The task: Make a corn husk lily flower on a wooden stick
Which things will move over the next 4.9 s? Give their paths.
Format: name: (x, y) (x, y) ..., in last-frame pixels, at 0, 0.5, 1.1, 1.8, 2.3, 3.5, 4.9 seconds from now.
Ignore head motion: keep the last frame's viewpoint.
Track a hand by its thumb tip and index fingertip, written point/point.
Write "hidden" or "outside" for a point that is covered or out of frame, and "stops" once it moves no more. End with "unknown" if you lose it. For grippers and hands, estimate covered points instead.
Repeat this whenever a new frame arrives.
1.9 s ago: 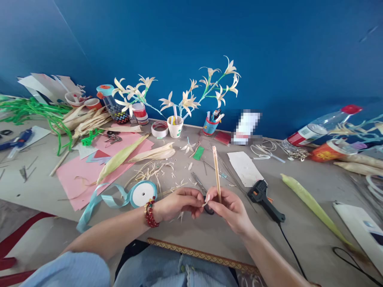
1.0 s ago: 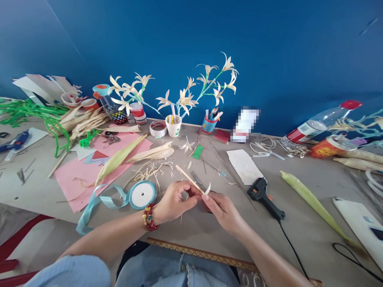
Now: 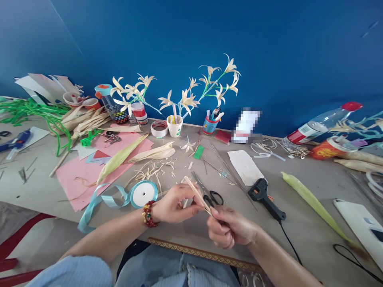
wooden stick: (203, 203) (218, 173) (214, 177) (216, 177) (224, 176) (222, 178) (221, 178)
small corn husk petal: (203, 208) (208, 194) (206, 198) (207, 200) (209, 198) (207, 201) (209, 208)
left hand: (204, 208)/(202, 213) (205, 200)/(199, 203) (206, 201)/(199, 203) (205, 204)/(197, 204) (204, 200)/(203, 201) (205, 202)/(203, 201) (204, 210)/(199, 208)
right hand: (212, 207)/(227, 229) (214, 195)/(213, 195) (205, 198)/(211, 201) (207, 199)/(213, 203) (212, 196)/(217, 200) (210, 196)/(214, 199) (223, 200)/(222, 204)

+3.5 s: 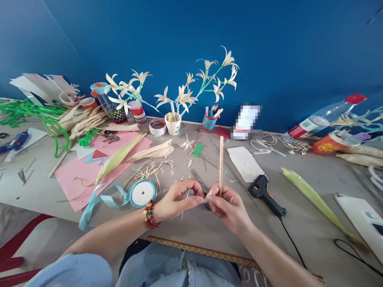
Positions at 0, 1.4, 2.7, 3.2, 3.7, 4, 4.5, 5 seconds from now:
wooden stick: (221, 175) (220, 176) (211, 183) (215, 178) (223, 176) (216, 176) (217, 179) (222, 177)
left hand: (204, 200)/(202, 200) (203, 208)/(198, 206) (204, 208)/(197, 204) (203, 205)/(196, 202) (201, 203)/(195, 200) (204, 202)/(200, 200) (203, 203)/(199, 200) (203, 198)/(201, 198)
right hand: (209, 195)/(214, 197) (221, 198)/(221, 202) (206, 204)/(212, 203) (210, 203)/(211, 200) (220, 188)/(221, 193) (206, 197)/(212, 200) (206, 196)/(212, 201) (210, 196)/(215, 200)

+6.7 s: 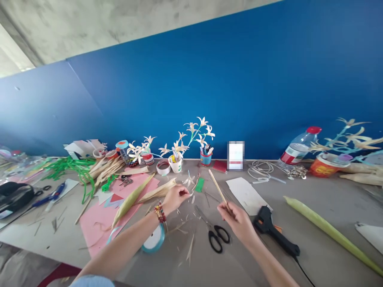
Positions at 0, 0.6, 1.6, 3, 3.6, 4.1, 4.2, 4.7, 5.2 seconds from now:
wooden stick: (222, 195) (219, 198) (221, 200) (233, 232) stops
bunch of corn husk scraps: hidden hidden hidden (168, 208) (155, 210) (155, 210) (155, 210) (154, 208) (174, 218)
narrow corn husk offcut: (190, 249) (190, 249) (190, 249) (190, 249) (182, 234) hidden hidden hidden hidden
left hand: (190, 193)/(189, 196) (182, 189)/(185, 190) (191, 189)/(192, 194) (171, 212)/(170, 217) (173, 244)/(177, 247) outside outside (156, 209)/(148, 212) (178, 216)/(180, 215)
right hand: (219, 207)/(221, 213) (219, 208)/(220, 210) (224, 210)/(227, 216) (204, 239)/(196, 239) (186, 235)/(182, 239) (191, 235)/(190, 239) (191, 236)/(189, 240) (197, 237)/(193, 241) (199, 234)/(196, 240)

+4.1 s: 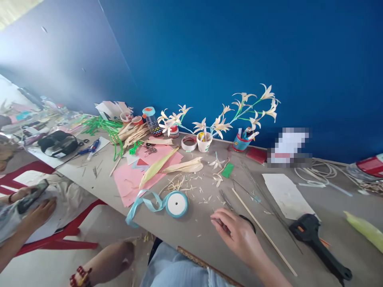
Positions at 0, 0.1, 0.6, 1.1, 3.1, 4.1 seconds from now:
bunch of corn husk scraps: (179, 184) (179, 184) (178, 183) (196, 197) (137, 248) hidden
left hand: (124, 269)/(130, 270) (133, 265)/(130, 275) (179, 184)/(171, 184) (200, 195)/(201, 195) (140, 249)/(141, 254) (190, 167)/(190, 163)
right hand: (216, 220)/(213, 223) (216, 221)/(212, 223) (222, 224)/(216, 225) (226, 223)/(221, 226) (222, 201)/(218, 203) (208, 227)/(205, 230)

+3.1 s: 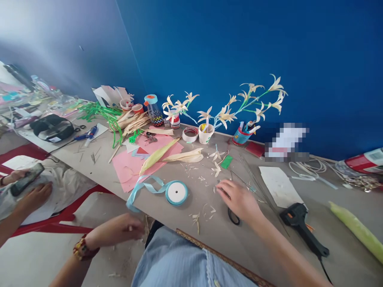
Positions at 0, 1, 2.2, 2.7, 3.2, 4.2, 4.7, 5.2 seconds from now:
wide dried corn husk: (187, 157) (190, 157) (195, 169) (199, 179) (201, 173) (197, 177) (189, 200) (169, 159)
long thin corn husk strip: hidden hidden hidden hidden hidden hidden (216, 183) (229, 193)
left hand: (142, 230)/(142, 235) (192, 156)/(192, 152) (189, 160)/(187, 162) (194, 173)/(195, 176) (183, 169)/(181, 158) (198, 189)/(193, 191) (195, 211)/(191, 211) (174, 165)/(169, 158)
right hand: (222, 189)/(218, 191) (209, 211)/(205, 214) (208, 175)/(209, 180) (210, 180)/(215, 162) (209, 178)/(208, 182) (207, 191)/(210, 195) (220, 184)/(222, 188) (227, 202)/(228, 208)

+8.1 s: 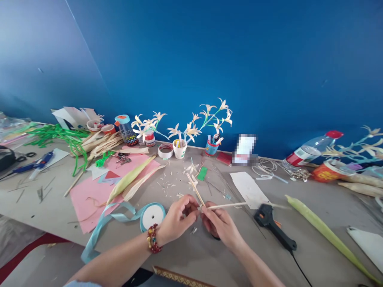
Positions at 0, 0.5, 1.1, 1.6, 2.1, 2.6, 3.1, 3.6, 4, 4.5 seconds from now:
wooden stick: (202, 203) (198, 207) (206, 210) (214, 203) (200, 217) (199, 215) (205, 216) (200, 224) (198, 217) (204, 219)
long thin corn husk strip: (238, 204) (244, 220) (205, 203) (234, 207) (205, 201) (216, 203) (205, 223) (192, 206) (201, 206) (203, 225)
left hand: (197, 211)/(197, 212) (197, 210)/(198, 218) (198, 213)/(193, 219) (198, 212)/(194, 219) (199, 222)/(199, 225) (199, 219)/(199, 222) (200, 222)/(198, 227) (202, 227)/(199, 232) (201, 222)/(199, 227) (201, 226)/(197, 230)
right hand: (203, 205)/(206, 219) (201, 209)/(204, 227) (208, 208)/(213, 232) (224, 209)/(218, 228) (205, 214)/(213, 240) (204, 220)/(214, 238) (211, 215)/(220, 245) (205, 221)/(215, 247) (203, 224)/(209, 242) (210, 218)/(221, 246)

